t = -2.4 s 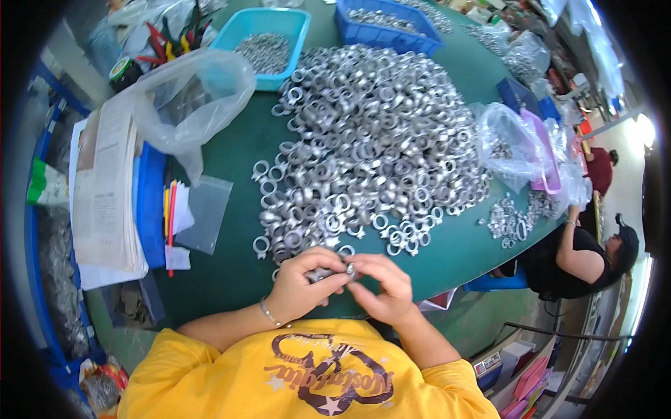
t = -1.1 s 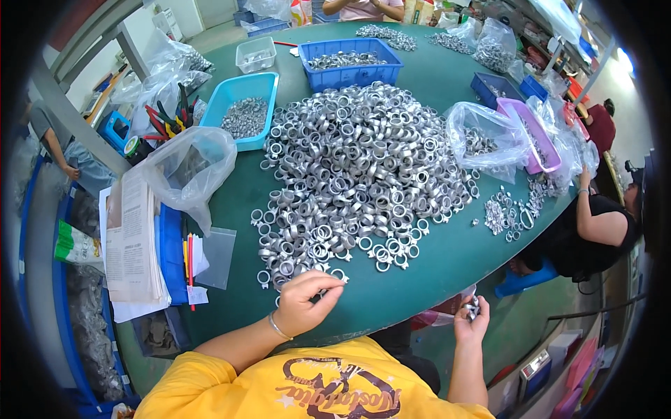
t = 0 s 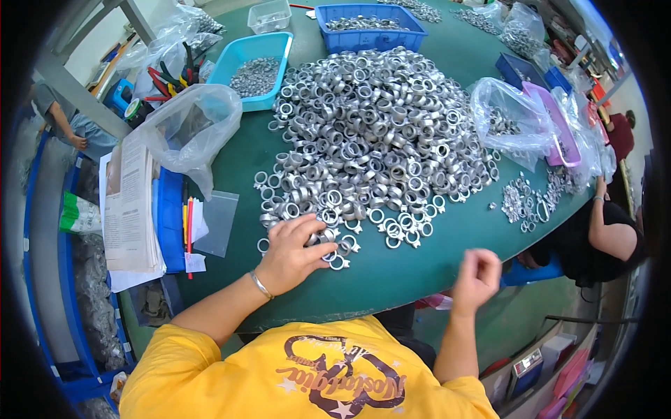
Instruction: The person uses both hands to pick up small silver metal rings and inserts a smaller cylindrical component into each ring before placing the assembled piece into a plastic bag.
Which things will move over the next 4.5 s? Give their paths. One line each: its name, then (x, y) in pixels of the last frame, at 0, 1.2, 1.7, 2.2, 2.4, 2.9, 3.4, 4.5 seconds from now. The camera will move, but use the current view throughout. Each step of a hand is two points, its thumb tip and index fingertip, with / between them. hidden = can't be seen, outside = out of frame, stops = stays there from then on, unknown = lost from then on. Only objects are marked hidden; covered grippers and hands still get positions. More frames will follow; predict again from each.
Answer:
silver metal ring: (337, 262) (355, 258) hidden hidden hidden hidden hidden hidden
left hand: (322, 266)/(333, 249) (345, 265)/(346, 262) (326, 245)/(324, 230) (332, 133)/(325, 121) (350, 122)/(343, 110) (324, 237)/(321, 222) (328, 260)/(330, 247) (330, 278)/(329, 272)
right hand: (469, 253)/(473, 254) (357, 268)/(358, 263) (344, 233)/(350, 230) (347, 217)/(351, 212) (348, 216)/(352, 214) (342, 225)/(343, 219) (354, 203)/(347, 193) (338, 274)/(339, 271)

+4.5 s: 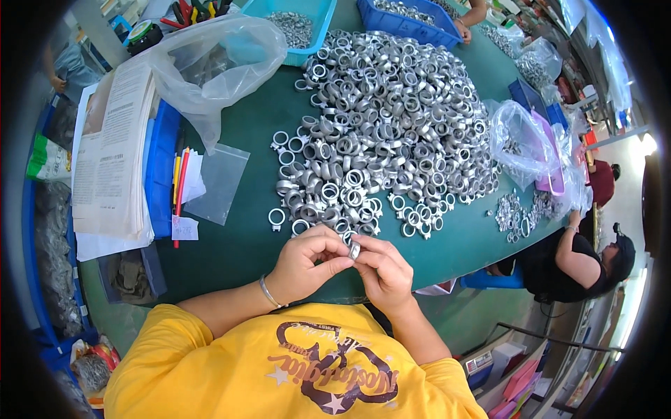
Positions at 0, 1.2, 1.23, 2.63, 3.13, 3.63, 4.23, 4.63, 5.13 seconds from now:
silver metal ring: (354, 250) (358, 259) (359, 258) (350, 258) (347, 262) (350, 262) (370, 255) (338, 271) (325, 252)
left hand: (348, 262)/(347, 255) (346, 265)/(344, 255) (346, 265)/(344, 254) (340, 259)/(345, 248) (336, 257)/(343, 249) (339, 261)/(346, 253) (335, 252)/(342, 246) (338, 251)/(355, 255) (342, 253)/(346, 250)
right hand: (354, 258)/(359, 255) (371, 264)/(363, 245) (370, 264)/(363, 245) (348, 272)/(352, 246) (342, 275)/(352, 252) (346, 273)/(354, 252) (372, 263)/(366, 246) (374, 253)/(366, 240) (373, 230)/(370, 225)

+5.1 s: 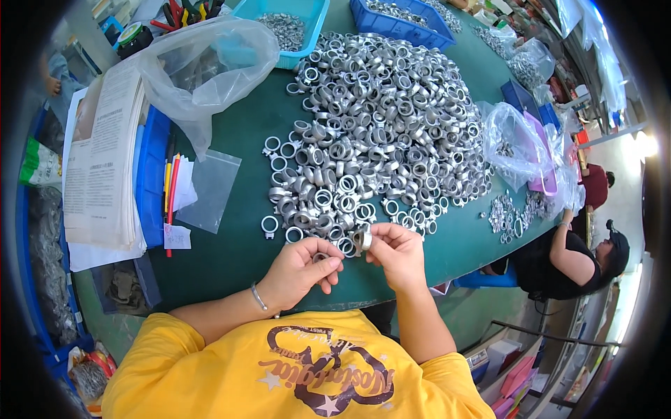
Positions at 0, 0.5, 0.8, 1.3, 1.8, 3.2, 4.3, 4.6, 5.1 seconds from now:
silver metal ring: (363, 240) (349, 261) (349, 265) (341, 259) (344, 258) (344, 270) (345, 253) (344, 256) (354, 256)
left hand: (337, 260)/(341, 257) (340, 265)/(343, 262) (343, 269)/(344, 266) (337, 272)/(338, 261) (337, 264)/(344, 248) (339, 280)/(348, 258) (337, 265)/(337, 258) (337, 269)/(337, 263) (335, 261)/(336, 258)
right hand: (368, 236)/(365, 231) (351, 257)/(352, 250) (352, 258)/(353, 252) (350, 267)/(356, 253) (351, 266)/(362, 256) (353, 270)/(346, 262) (343, 264)/(348, 258) (359, 252)/(355, 246) (358, 271)/(373, 241)

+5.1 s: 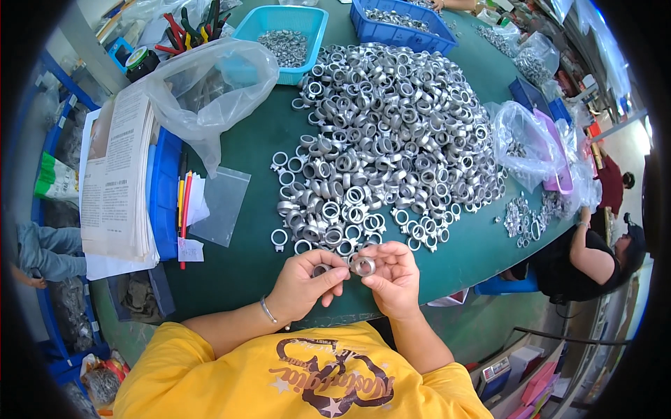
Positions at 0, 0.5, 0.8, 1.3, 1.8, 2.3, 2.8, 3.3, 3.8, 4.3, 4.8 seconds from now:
silver metal ring: (363, 266) (353, 281) (341, 279) (338, 272) (332, 280) hidden hidden hidden hidden hidden hidden
silver metal ring: hidden (369, 248) (372, 249) (363, 274) (360, 282) (363, 278) (352, 283) (327, 279) hidden hidden hidden
silver metal ring: hidden hidden hidden hidden hidden hidden hidden (356, 268) (338, 289) (366, 289) (370, 284)
bunch of silver metal rings: hidden hidden (335, 282) (328, 274) (327, 280) (325, 276) (334, 288) (324, 277) (314, 275) (335, 285) (338, 288)
left hand: (344, 272)/(345, 268) (345, 281)/(350, 268) (335, 277)/(345, 268) (339, 279)/(338, 268) (350, 291)/(347, 279) (345, 276)/(351, 269) (337, 266)/(356, 264) (318, 249)/(331, 257) (323, 249)/(329, 255) (361, 301)/(359, 290) (359, 298)/(360, 289)
right hand: (366, 281)/(381, 250) (377, 279)/(388, 270) (372, 251)/(379, 243) (358, 287)/(366, 279) (357, 288)/(364, 282) (361, 287)/(376, 279) (366, 286)/(368, 284) (356, 269)/(362, 259) (342, 291)/(348, 283) (372, 288)/(386, 296) (367, 295)/(373, 273)

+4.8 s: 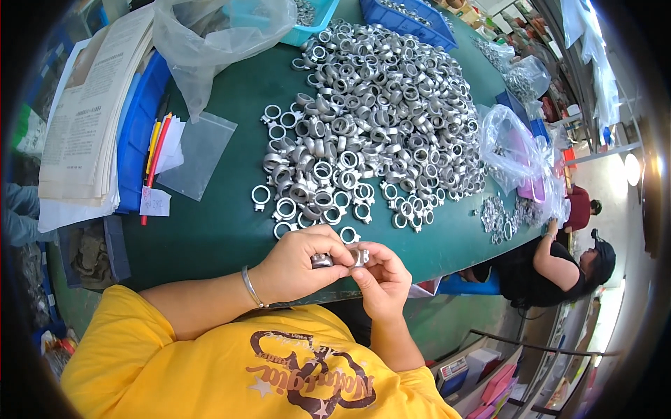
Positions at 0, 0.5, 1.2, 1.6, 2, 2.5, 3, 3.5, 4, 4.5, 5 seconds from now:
silver metal ring: (358, 258) (353, 259) (334, 264) (326, 269) hidden hidden hidden hidden hidden hidden hidden
silver metal ring: (348, 235) (348, 235) (348, 235) (355, 246) (354, 258) (346, 263) (347, 261) (342, 264) hidden hidden hidden
silver metal ring: (362, 211) (362, 211) (362, 211) (362, 211) (362, 211) (362, 211) (362, 211) (362, 211) (357, 227) (351, 249) (350, 253)
bunch of silver metal rings: (322, 260) (322, 256) (317, 265) (317, 254) (320, 264) (319, 262) (317, 260) (321, 275) (318, 267) (316, 254) (315, 255)
left hand: (345, 272)/(348, 263) (348, 271)/(348, 257) (331, 239)/(348, 239) (340, 253)/(337, 250) (347, 268)/(345, 260) (343, 273)/(340, 252) (341, 269)/(337, 256) (336, 233)/(350, 259) (335, 248)/(335, 254) (341, 265)/(341, 259) (338, 264)/(343, 259)
right hand: (353, 270)/(361, 245) (353, 265)/(366, 250) (358, 267)/(358, 263) (358, 246)/(365, 240) (354, 258)/(372, 256) (354, 269)/(359, 257) (348, 265)/(357, 254) (364, 258)/(362, 254) (364, 229)/(368, 224) (365, 247)/(367, 233) (348, 262)/(354, 242)

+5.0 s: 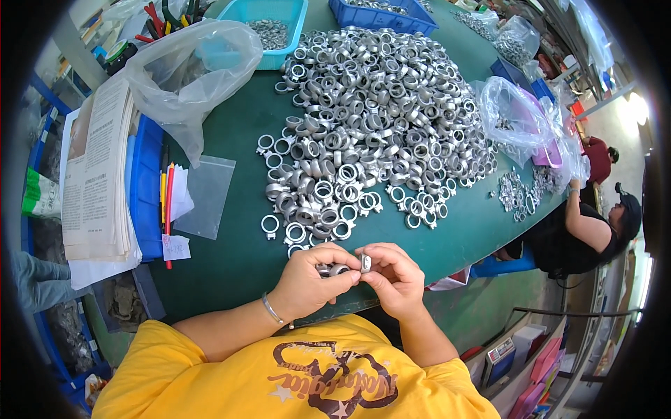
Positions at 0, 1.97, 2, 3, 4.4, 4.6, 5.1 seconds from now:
silver metal ring: (365, 263) (337, 268) (337, 270) hidden hidden hidden hidden
silver metal ring: (341, 229) (341, 229) (341, 229) (361, 253) hidden hidden hidden
bunch of silver metal rings: (331, 270) (332, 275) (333, 276) (331, 268) (324, 257) (330, 259) (403, 245)
left hand: (355, 275)/(359, 270) (335, 245)/(351, 250) (335, 246)/(350, 250) (351, 260)/(353, 255) (311, 231)/(353, 228) (289, 221)/(355, 228) (332, 264)/(385, 258)
right hand: (364, 272)/(367, 252) (367, 236)/(373, 224) (369, 226)/(374, 213) (361, 266)/(366, 259) (302, 295)/(303, 264) (319, 266)/(318, 249) (424, 221)/(417, 213)

